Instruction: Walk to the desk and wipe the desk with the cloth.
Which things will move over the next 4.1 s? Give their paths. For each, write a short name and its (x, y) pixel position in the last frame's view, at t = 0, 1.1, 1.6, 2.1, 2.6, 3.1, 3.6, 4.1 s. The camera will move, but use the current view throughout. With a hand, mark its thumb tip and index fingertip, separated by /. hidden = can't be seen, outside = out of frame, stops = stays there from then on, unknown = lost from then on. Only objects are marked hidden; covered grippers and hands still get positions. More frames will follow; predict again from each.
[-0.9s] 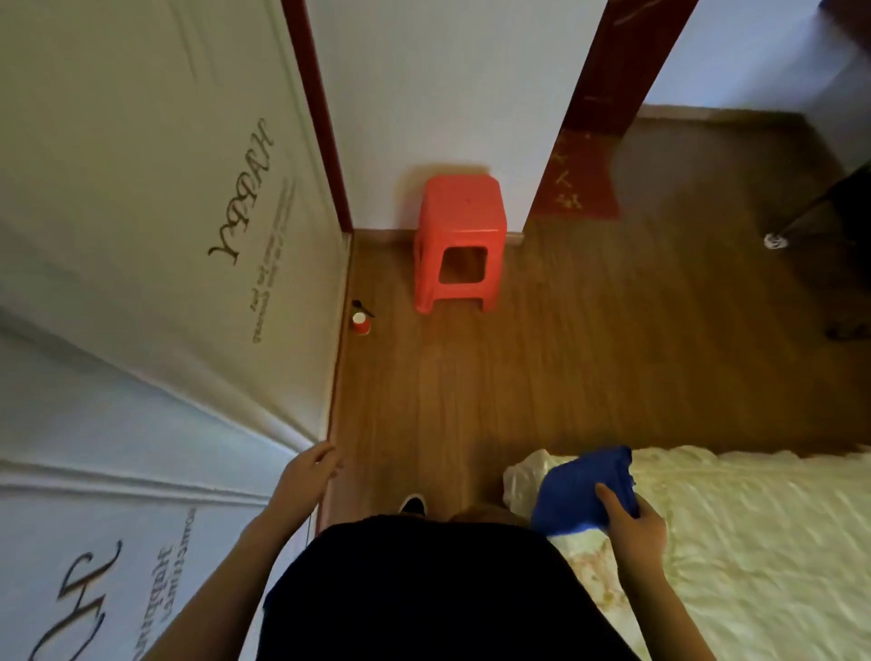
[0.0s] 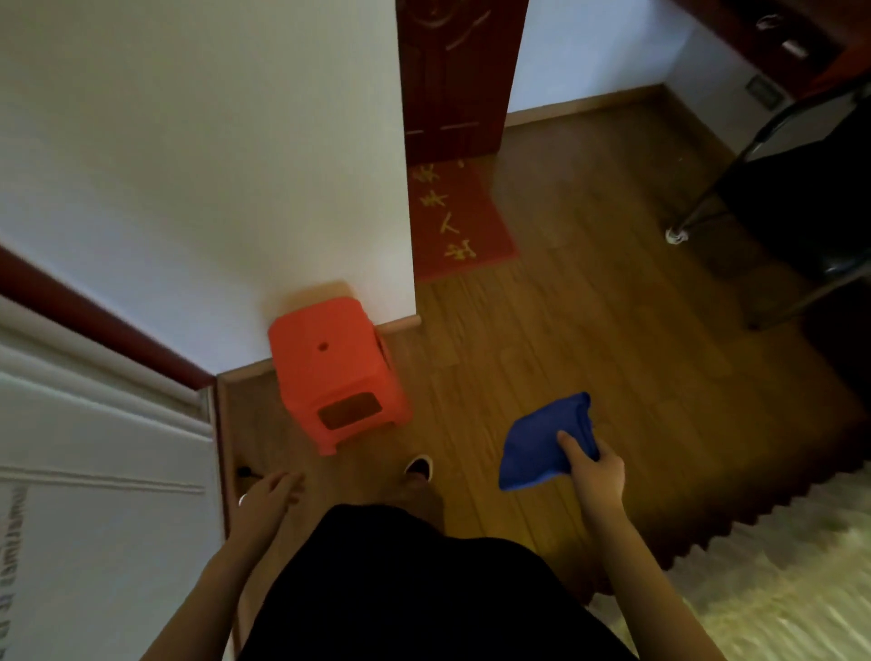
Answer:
folded blue cloth: (547, 442) (701, 171) (732, 102) (792, 80) (835, 20) outside (858, 11) (864, 18)
left hand: (298, 476)/(306, 483) (532, 147)/(539, 154) (590, 80)/(592, 86) (684, 28)/(684, 35) outside/(724, 4) outside (814, 0)/outside (807, 6)/(811, 6)
right hand: (562, 434)/(565, 433) (718, 161)/(723, 169) (747, 91)/(748, 104) (810, 71)/(809, 80) (851, 12)/(850, 21) outside (863, 11)/(863, 21) (849, 13)/(863, 14)

